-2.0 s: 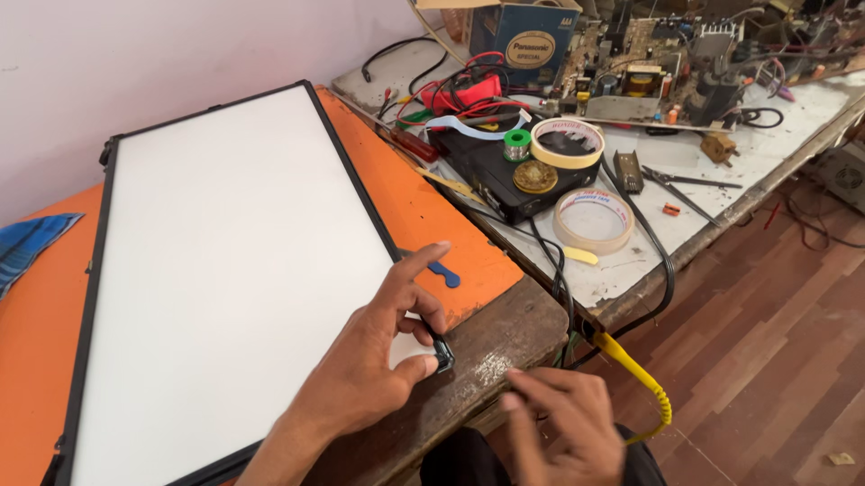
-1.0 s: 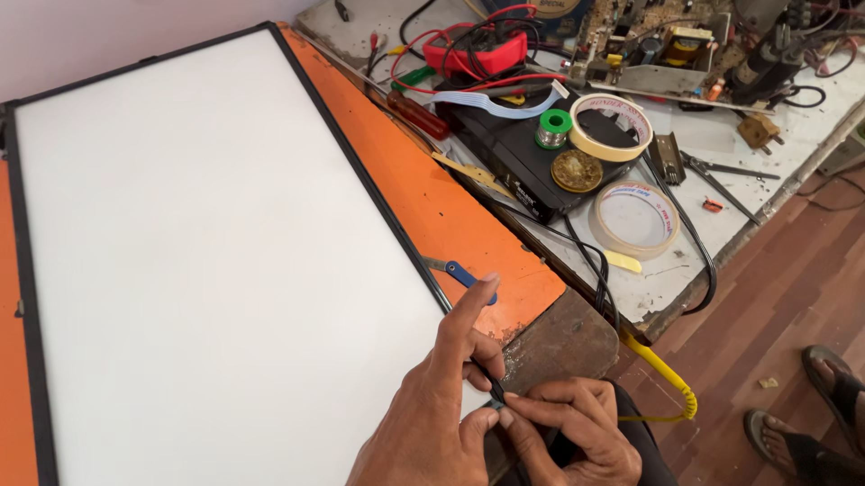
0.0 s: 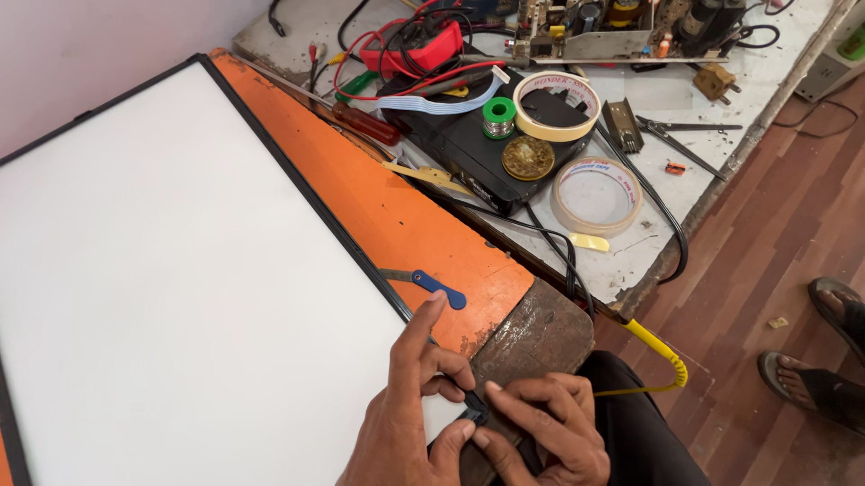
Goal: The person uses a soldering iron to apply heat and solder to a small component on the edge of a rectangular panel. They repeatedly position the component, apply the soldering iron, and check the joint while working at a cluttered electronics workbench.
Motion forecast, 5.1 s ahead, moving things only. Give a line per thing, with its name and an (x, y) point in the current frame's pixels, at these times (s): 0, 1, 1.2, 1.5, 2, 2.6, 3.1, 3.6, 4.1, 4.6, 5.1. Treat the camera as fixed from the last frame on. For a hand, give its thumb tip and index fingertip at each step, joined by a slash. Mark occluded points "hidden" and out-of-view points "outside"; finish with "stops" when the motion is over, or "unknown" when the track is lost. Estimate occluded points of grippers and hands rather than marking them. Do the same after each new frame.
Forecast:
white rectangular panel with black frame: (176, 297) (176, 297) (176, 297) (176, 297) (178, 295) (132, 321) (134, 326) (145, 330) (155, 313) (165, 337) (165, 337)
left hand: (470, 413)/(430, 293) (467, 406)/(427, 295) (444, 401)/(410, 304) (413, 374)/(392, 296) (375, 395)/(376, 380) (314, 419)/(342, 420) (300, 445)/(334, 444) (296, 437)/(334, 422) (197, 473)/(172, 478) (426, 396)/(432, 332) (433, 411)/(440, 365)
right hand: (473, 430)/(492, 390) (467, 426)/(482, 391) (463, 430)/(478, 389) (450, 410)/(456, 361) (441, 346)/(421, 324) (396, 402)/(372, 372) (374, 432)/(348, 398) (377, 418)/(359, 377) (379, 333)/(379, 298) (449, 382)/(446, 327) (634, 326)/(627, 315)

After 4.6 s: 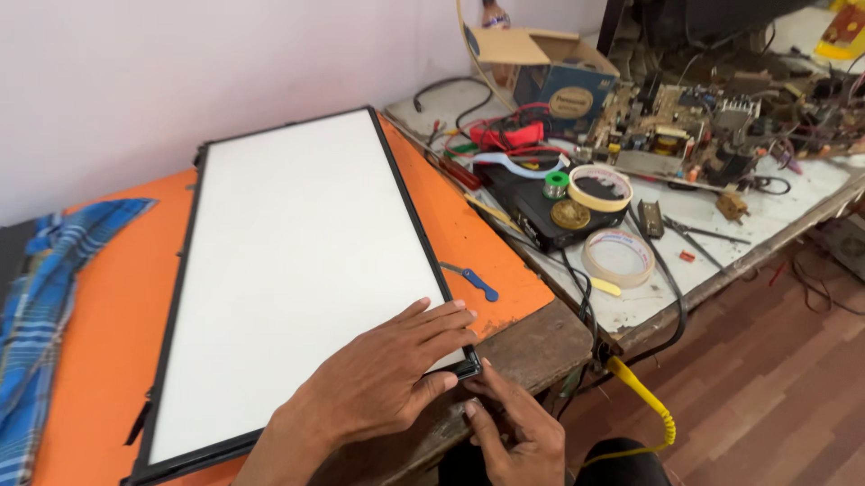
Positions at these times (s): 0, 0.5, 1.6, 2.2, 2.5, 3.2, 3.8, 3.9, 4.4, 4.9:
yellow soldering iron: (620, 370) (620, 370) (732, 447) (737, 226) (686, 211) (711, 401) (633, 431) (629, 421) (615, 417) (613, 416)
left hand: (459, 380)/(477, 336) (459, 399)/(472, 372) (445, 397)/(460, 370) (439, 400)/(452, 378) (443, 399)/(451, 377) (446, 396)/(457, 367) (439, 401)/(454, 374) stops
right hand: (470, 406)/(482, 356) (654, 432)/(649, 422) (798, 465)/(785, 468) (775, 248)/(771, 261) (701, 209)/(699, 221) (809, 427)/(775, 404) (662, 451)/(659, 441) (653, 451)/(651, 437) (626, 458)/(625, 442) (623, 457)/(622, 446)

